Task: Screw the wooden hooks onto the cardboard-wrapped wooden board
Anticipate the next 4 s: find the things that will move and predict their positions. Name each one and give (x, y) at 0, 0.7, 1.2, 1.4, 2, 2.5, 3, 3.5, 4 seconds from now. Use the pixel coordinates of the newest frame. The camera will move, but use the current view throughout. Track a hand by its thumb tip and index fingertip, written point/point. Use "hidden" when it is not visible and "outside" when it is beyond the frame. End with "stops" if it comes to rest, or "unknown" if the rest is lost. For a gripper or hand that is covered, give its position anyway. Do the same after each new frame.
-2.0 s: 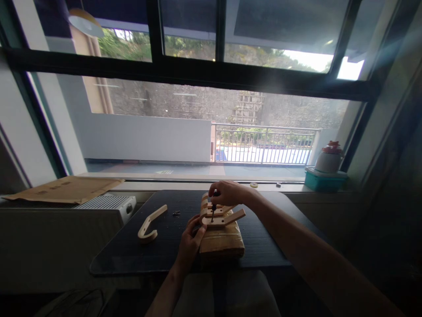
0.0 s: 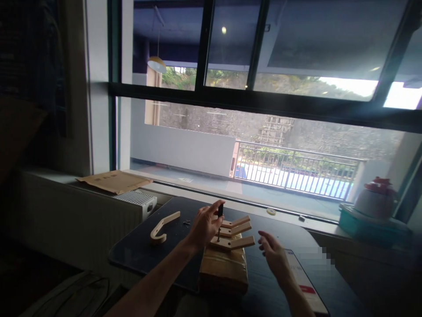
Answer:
left hand: (224, 218)/(226, 203) (225, 212)/(226, 205) (226, 210)/(229, 204) (226, 210)/(231, 205) (230, 211)/(232, 207) (232, 210)/(235, 206) (231, 210)/(236, 204) (229, 211)/(232, 204) (230, 211)/(235, 203)
right hand: (261, 235)/(256, 230) (244, 247)/(240, 245) (252, 245)/(248, 234) (250, 245)/(247, 234) (248, 247)/(246, 238) stops

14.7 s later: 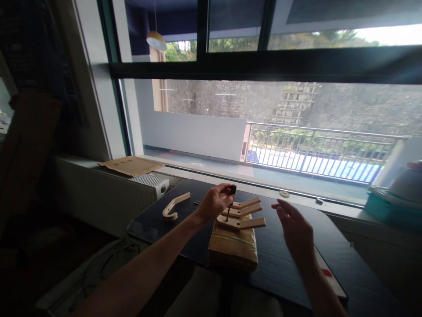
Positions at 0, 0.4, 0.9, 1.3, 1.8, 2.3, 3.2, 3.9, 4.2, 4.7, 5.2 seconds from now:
left hand: (236, 197)/(238, 189) (232, 202)/(234, 195) (216, 224)/(216, 211) (215, 224)/(213, 208) (214, 223)/(215, 211) stops
right hand: (276, 212)/(274, 203) (232, 190)/(229, 193) (230, 192)/(230, 195) (227, 192)/(228, 194) (226, 192)/(231, 197) (229, 195)/(226, 196) (226, 195)/(225, 196) (228, 194)/(228, 196) (226, 193)/(228, 194) (228, 195)/(228, 196) (229, 195)/(226, 196)

